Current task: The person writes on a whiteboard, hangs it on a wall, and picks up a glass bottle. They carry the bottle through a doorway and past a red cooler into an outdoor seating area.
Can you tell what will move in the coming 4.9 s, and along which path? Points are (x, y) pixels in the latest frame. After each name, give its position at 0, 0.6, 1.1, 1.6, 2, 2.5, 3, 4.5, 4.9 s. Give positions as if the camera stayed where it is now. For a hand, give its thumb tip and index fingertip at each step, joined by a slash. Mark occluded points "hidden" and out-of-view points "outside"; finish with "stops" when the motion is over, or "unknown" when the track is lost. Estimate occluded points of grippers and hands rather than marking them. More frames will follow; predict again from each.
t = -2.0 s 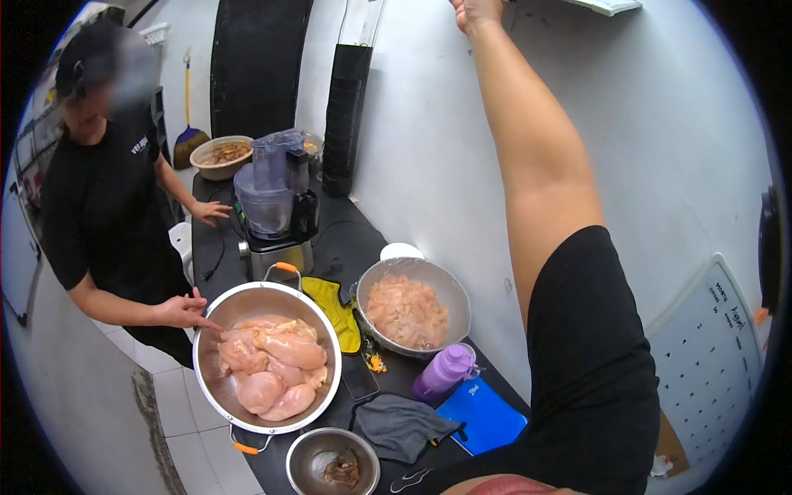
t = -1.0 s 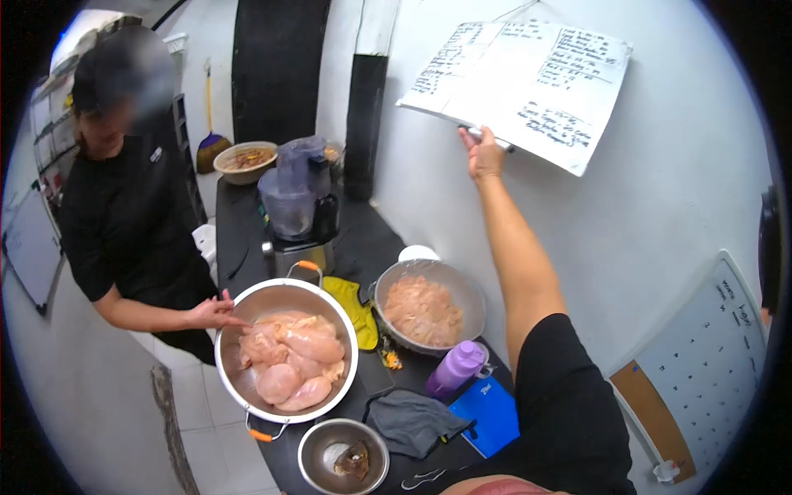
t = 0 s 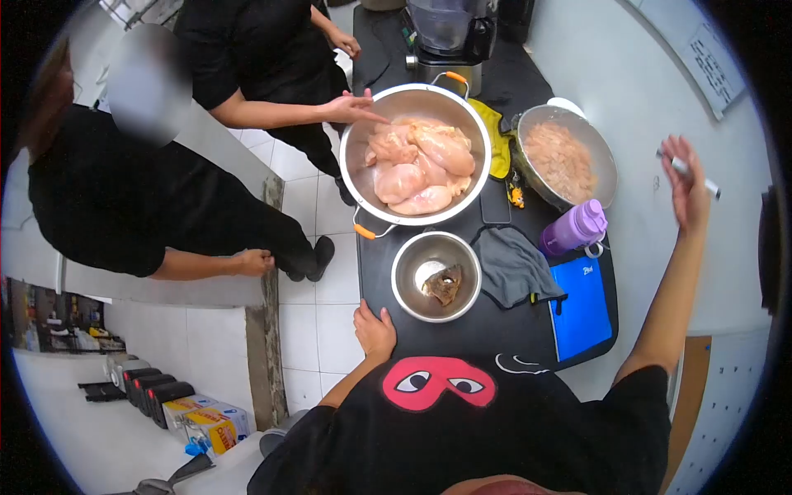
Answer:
white marker with black cap: (689, 173) (684, 404) (599, 436) (525, 472) (507, 485) (510, 452) (520, 361) (514, 314) (517, 317)
left hand: (384, 311)/(362, 301) (352, 311)/(349, 305) (311, 378)/(310, 377) (310, 397)/(310, 396) (307, 405)/(306, 402) (321, 406)/(320, 404) (335, 393)/(333, 391) (348, 394)/(343, 390) (358, 400)/(353, 396)
right hand: (693, 154)/(679, 139) (701, 387)/(700, 354) (614, 420)/(622, 399) (530, 460)/(536, 448) (510, 475)/(516, 466) (507, 438)/(512, 431) (516, 367)/(518, 345) (523, 317)/(522, 303) (522, 321)/(522, 308)

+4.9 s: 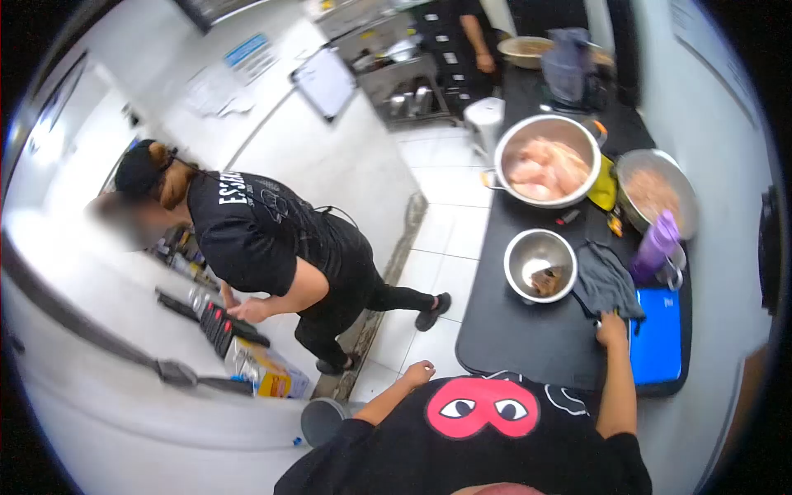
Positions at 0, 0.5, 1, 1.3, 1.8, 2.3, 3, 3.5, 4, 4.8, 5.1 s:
white marker with black cap: (599, 324) (599, 322) (596, 325) (596, 324) (598, 324) (600, 326) (572, 288) (473, 226) (460, 136) (464, 88) (468, 85)
left hand: (435, 370)/(431, 368) (428, 381)/(425, 379) (436, 369)/(434, 366) (442, 369)/(439, 365) (443, 360)/(439, 359) (428, 376)/(425, 374) (350, 364)/(349, 364) (344, 349)/(344, 351) (356, 289)/(355, 291) (384, 183)/(383, 189) (418, 119)/(419, 121)
right hand: (602, 329)/(604, 317) (602, 328)/(604, 318) (604, 326)/(606, 319) (603, 329)/(606, 320) (604, 329)/(606, 319) (604, 331)/(606, 312) (569, 284)/(575, 275) (473, 218)/(473, 208) (460, 129)/(459, 123) (463, 86)/(464, 84) (466, 86)/(467, 83)

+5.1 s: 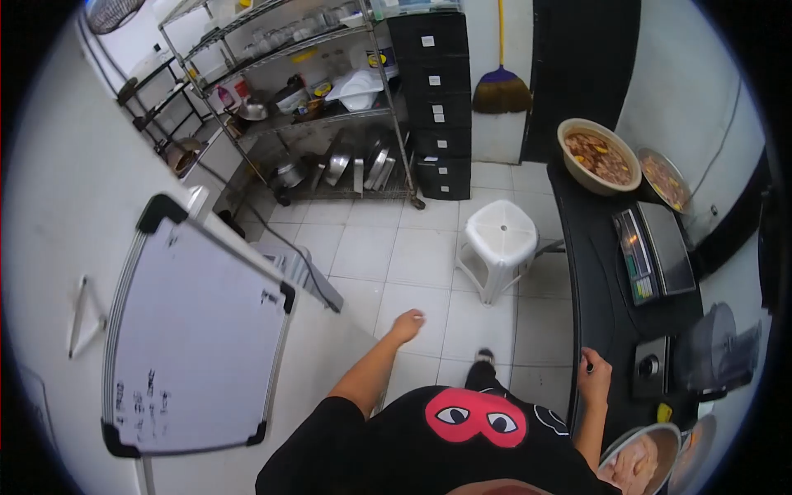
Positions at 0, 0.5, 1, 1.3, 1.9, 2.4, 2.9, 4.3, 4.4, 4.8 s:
white marker with black cap: (589, 364) (493, 217) (414, 173) (416, 136) hidden hidden hidden hidden hidden hidden
left hand: (423, 320)/(423, 317) (459, 220)/(461, 214) (413, 169)/(415, 169) (410, 137)/(413, 137) outside outside outside (421, 4)/outside stops
right hand: (585, 359)/(586, 350) (498, 222)/(490, 215) (427, 179)/(427, 179) (419, 138)/(420, 136) (483, 107)/(485, 106) (470, 126)/(471, 126) (452, 135)/(452, 135) (472, 200)/(474, 205) (470, 202)/(472, 207) (450, 208)/(453, 213)

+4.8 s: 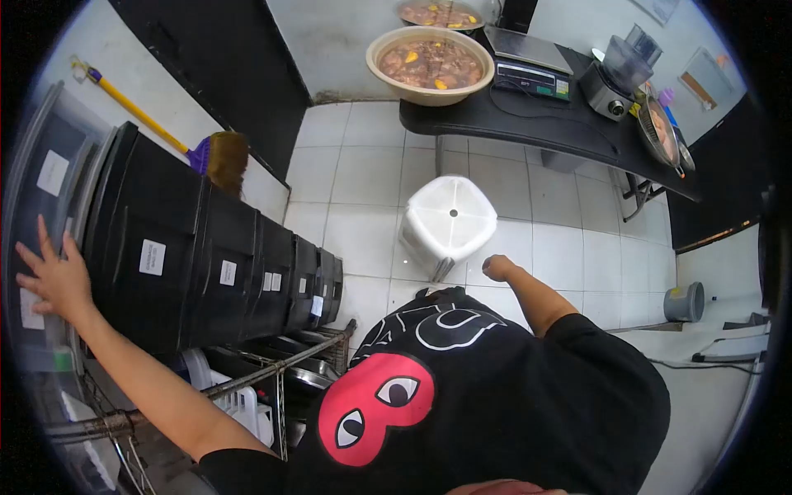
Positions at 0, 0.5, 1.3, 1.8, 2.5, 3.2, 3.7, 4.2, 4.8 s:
left hand: (56, 232)/(37, 216) (59, 229)/(37, 220) (56, 243)/(38, 231) (108, 231)/(68, 256) (431, 187)/(426, 183) (529, 150)/(528, 150) (528, 36)/(532, 33) (501, 1)/outside (506, 3)/outside
right hand: (485, 272)/(485, 270) (494, 321)/(495, 319) (512, 306)/(512, 304) (560, 277)/(557, 279) (579, 316)/(577, 320) (563, 274)/(559, 279) (580, 190)/(582, 189) (555, 124)/(565, 116) unknown

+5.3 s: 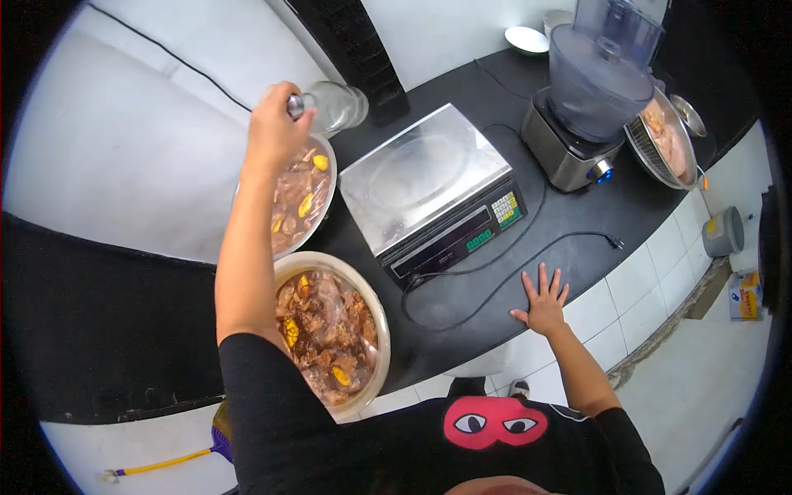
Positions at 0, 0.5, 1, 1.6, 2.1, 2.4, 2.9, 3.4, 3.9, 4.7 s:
clear glass bottle: (329, 108) (510, 449) outside outside outside hidden hidden hidden hidden hidden
small metal bottle cap: (296, 106) outside outside hidden hidden hidden hidden hidden hidden hidden
left hand: (313, 108)/(300, 96) (536, 483)/(546, 485) outside unknown
right hand: (513, 315)/(527, 275) (521, 473)/(525, 445) outside outside unknown

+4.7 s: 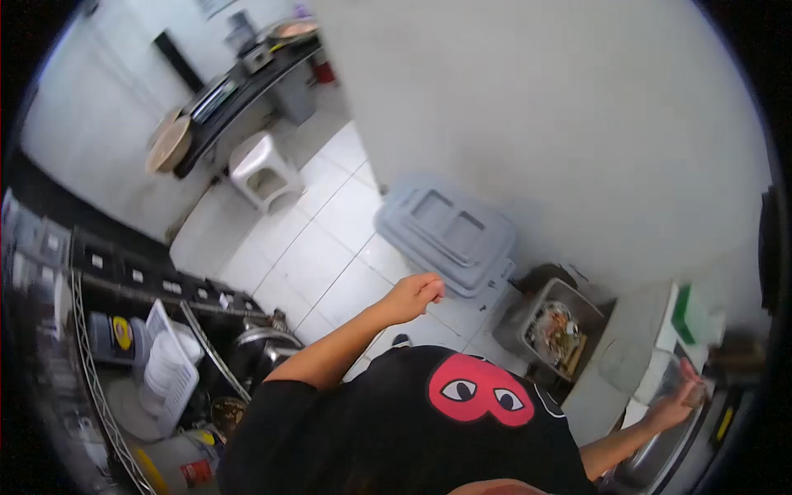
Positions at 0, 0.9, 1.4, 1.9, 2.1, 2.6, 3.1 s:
clear glass bottle: (643, 368) (249, 125) (209, 112) (213, 100) (213, 95) (189, 86) (143, 112)
small metal bottle cap: hidden (215, 218) (189, 186) (195, 134) (198, 129) hidden hidden
left hand: (420, 274)/(420, 286) (216, 213)/(217, 211) (191, 183)/(191, 183) (197, 135)/(195, 131) (200, 131)/(198, 127) (183, 185)/(184, 181) (140, 226)/(140, 228)
right hand: (683, 379)/(681, 364) (252, 113)/(251, 108) (210, 105)/(212, 102) (216, 90)/(218, 87) (216, 88)/(217, 85) (188, 72)/(192, 70) (138, 94)/(140, 92)

